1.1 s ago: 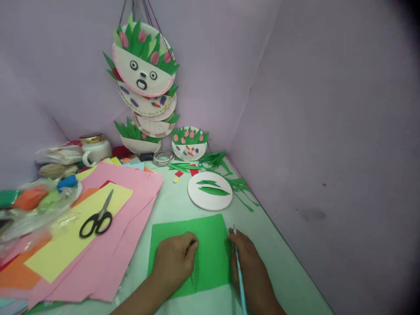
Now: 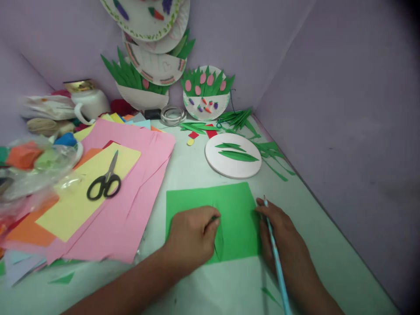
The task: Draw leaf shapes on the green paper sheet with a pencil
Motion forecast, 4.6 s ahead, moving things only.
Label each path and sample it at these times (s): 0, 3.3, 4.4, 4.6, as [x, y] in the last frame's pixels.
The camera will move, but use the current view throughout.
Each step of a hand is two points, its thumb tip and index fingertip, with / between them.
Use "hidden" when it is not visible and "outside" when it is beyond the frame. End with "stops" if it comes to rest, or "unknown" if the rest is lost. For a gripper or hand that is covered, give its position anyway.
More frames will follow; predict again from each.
light blue pencil: [277, 261] [273, 227] [266, 271] [266, 277]
green paper leaf template: [218, 238] [214, 231] [209, 224] [208, 220]
left hand: [215, 219]/[219, 220] [206, 229]/[212, 229] [201, 231]/[214, 207] [201, 234]/[214, 206]
right hand: [263, 224]/[254, 210] [265, 220]/[255, 208] [242, 242]/[232, 236] [237, 245]/[229, 237]

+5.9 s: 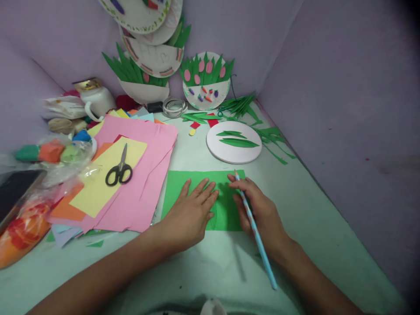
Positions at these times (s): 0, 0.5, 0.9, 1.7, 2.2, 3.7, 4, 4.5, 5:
light blue pencil: [255, 231] [251, 233] [251, 233] [250, 233] [250, 233] [266, 170] stops
left hand: [209, 208]/[218, 191] [210, 212]/[220, 194] [212, 213]/[220, 192] [214, 212]/[219, 194] [212, 213]/[214, 205] [210, 218]/[213, 208] stops
right hand: [240, 197]/[228, 188] [232, 206]/[222, 198] [232, 205]/[223, 198] [231, 205]/[223, 198] [231, 205]/[224, 199] [223, 173]/[217, 184] stops

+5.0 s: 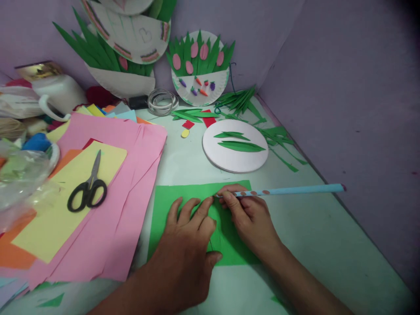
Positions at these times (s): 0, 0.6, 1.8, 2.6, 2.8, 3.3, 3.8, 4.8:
light blue pencil: [281, 191] [280, 188] [279, 190] [280, 196] [281, 198] [283, 204] [289, 219] [301, 243]
left hand: [210, 251]/[213, 234] [210, 250]/[214, 234] [209, 248]/[213, 236] [211, 251]/[214, 235] [212, 252]/[214, 236] [213, 252]/[214, 236] [211, 251]/[213, 236] [209, 240]/[211, 237]
right hand: [224, 192]/[216, 203] [226, 193]/[218, 204] [227, 198]/[225, 216] [228, 206]/[228, 226] [228, 208]/[228, 228] [228, 213]/[226, 233] [231, 225]/[229, 247] [233, 244]/[231, 265]

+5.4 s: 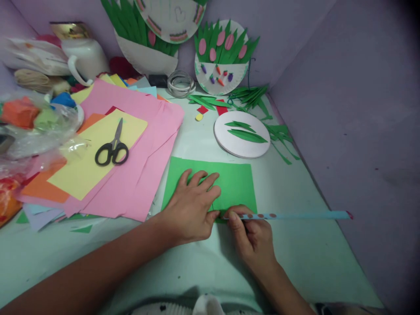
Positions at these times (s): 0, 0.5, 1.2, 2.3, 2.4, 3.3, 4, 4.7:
light blue pencil: [287, 216] [283, 218] [297, 215] [289, 214] [289, 213] [288, 210] [289, 213] [291, 217]
left hand: [213, 211]/[214, 201] [213, 212]/[215, 201] [212, 213]/[214, 201] [213, 214]/[215, 200] [213, 214]/[215, 200] [215, 196]/[216, 195] [215, 206]/[216, 197] [216, 211]/[216, 197]
right hand: [231, 213]/[227, 230] [230, 218]/[225, 234] [229, 205]/[219, 206] [224, 201]/[217, 205] [224, 203]/[216, 207] [225, 204]/[216, 212] [227, 211]/[222, 226] [229, 217]/[225, 232]

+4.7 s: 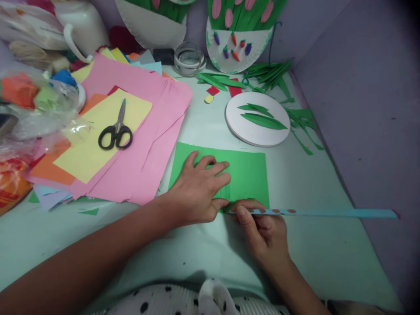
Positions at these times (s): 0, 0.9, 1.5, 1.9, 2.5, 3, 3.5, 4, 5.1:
light blue pencil: [314, 213] [311, 186] [296, 178] [290, 170] [289, 165] [287, 166] [282, 158] [284, 149] [288, 144]
left hand: [223, 200]/[224, 187] [224, 202]/[233, 173] [225, 203]/[234, 172] [224, 203]/[235, 172] [222, 202]/[234, 167] [227, 202]/[226, 200] [230, 202]/[225, 205] [232, 205]/[226, 205] [227, 209]/[223, 194]
right hand: [239, 208]/[233, 223] [239, 185]/[231, 200] [234, 183]/[229, 200] [233, 178]/[228, 191] [233, 170]/[225, 179] [233, 169]/[227, 184] [234, 164]/[229, 180] [235, 156]/[229, 170] [237, 149]/[231, 159]

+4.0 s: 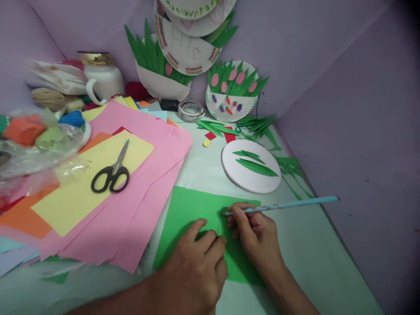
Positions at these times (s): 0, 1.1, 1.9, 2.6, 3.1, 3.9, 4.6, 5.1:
light blue pencil: [281, 207] [284, 201] [285, 204] [318, 243] [308, 244] [288, 242] [298, 240] [298, 239]
green paper leaf template: [219, 234] [219, 234] [219, 234] [219, 234] [219, 234] [208, 236] [219, 239] [217, 232]
green paper sheet: [213, 234] [213, 234] [213, 234] [213, 234] [213, 234] [213, 234] [224, 232] [225, 231]
left hand: [231, 270]/[225, 267] [225, 269]/[221, 250] [219, 269]/[224, 241] [221, 261]/[231, 243] [220, 245]/[208, 241] [202, 231]/[186, 262] [209, 245]/[220, 228] [207, 250]/[218, 245]
right hand: [233, 208]/[227, 221] [235, 200]/[229, 207] [238, 201]/[230, 211] [255, 199]/[245, 196] [279, 198]/[268, 193] [267, 199]/[258, 193] [269, 195]/[262, 190] [268, 195]/[261, 189]

